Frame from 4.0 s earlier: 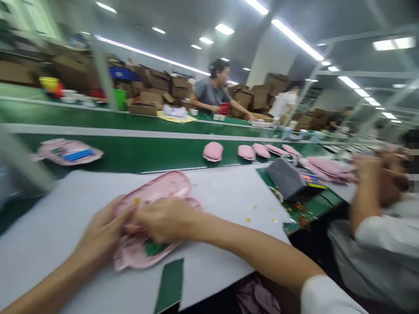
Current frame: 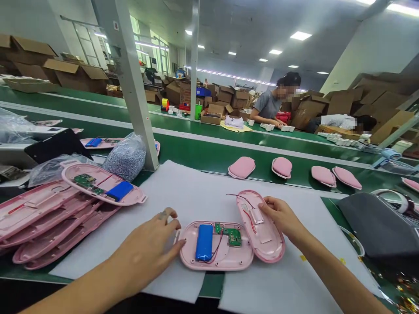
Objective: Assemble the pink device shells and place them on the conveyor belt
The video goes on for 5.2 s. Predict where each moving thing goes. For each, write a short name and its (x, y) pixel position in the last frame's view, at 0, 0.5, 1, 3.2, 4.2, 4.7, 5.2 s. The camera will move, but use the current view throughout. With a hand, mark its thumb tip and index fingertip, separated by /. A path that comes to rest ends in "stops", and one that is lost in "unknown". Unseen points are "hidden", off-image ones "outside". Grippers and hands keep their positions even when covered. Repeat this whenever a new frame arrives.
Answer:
pink base shell with battery and circuit board: (217, 246) (213, 253) (227, 244) stops
pink cover shell: (260, 225) (278, 223) (270, 226) (230, 206) (226, 212) hidden hidden
small piece of yellow tape: hidden hidden hidden (384, 236) (206, 206) hidden hidden
left hand: (183, 235)/(182, 233) (199, 302)/(212, 248) (202, 259)/(215, 250) (217, 211)/(215, 203) (206, 209)/(208, 204) unknown
right hand: (257, 202)/(255, 207) (274, 199)/(272, 204) (260, 201)/(252, 204) (368, 238)/(365, 240) (218, 195)/(219, 195) outside (355, 227)/(350, 227)

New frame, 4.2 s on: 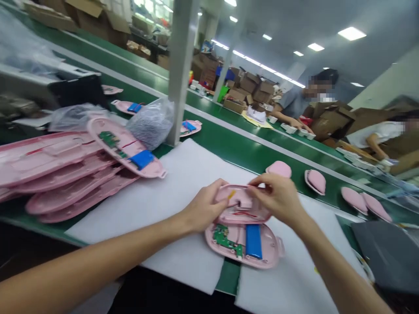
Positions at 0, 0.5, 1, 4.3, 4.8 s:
pink cover shell: (242, 204) hidden hidden (263, 158) (263, 158)
pink base shell with battery and circuit board: (189, 128) (189, 128) (189, 128) (228, 182) (236, 240)
right hand: (245, 186)/(245, 185) outside (396, 254)/(385, 251) unknown

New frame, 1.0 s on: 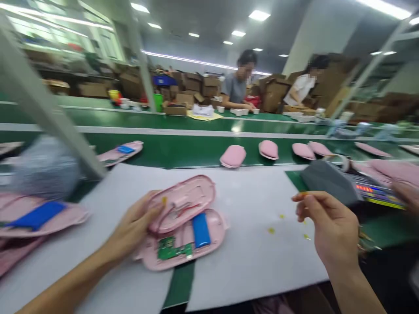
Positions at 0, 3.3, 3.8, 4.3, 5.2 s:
pink base shell with battery and circuit board: (120, 153) (167, 199) (182, 259) (179, 249) (193, 241)

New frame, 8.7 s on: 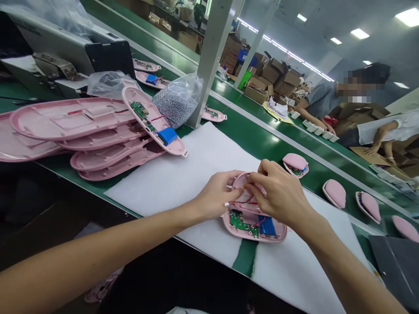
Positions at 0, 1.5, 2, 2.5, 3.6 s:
pink cover shell: (247, 189) hidden (266, 179) (258, 176) (265, 205)
right hand: (252, 184)/(253, 187) outside (302, 197)/(295, 200) (245, 196)/(245, 202) (297, 212)/(289, 199)

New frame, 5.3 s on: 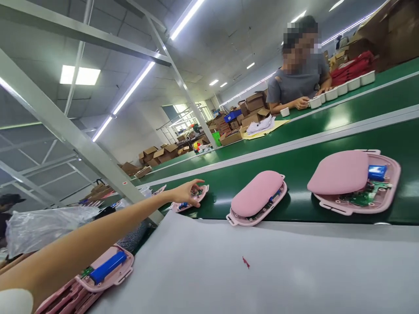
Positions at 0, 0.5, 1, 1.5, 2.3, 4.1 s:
pink base shell with battery and circuit board: (191, 198) (176, 192) outside outside stops
left hand: (201, 203)/(205, 183) (193, 179)/(189, 176) (157, 307)/(176, 295) outside outside outside

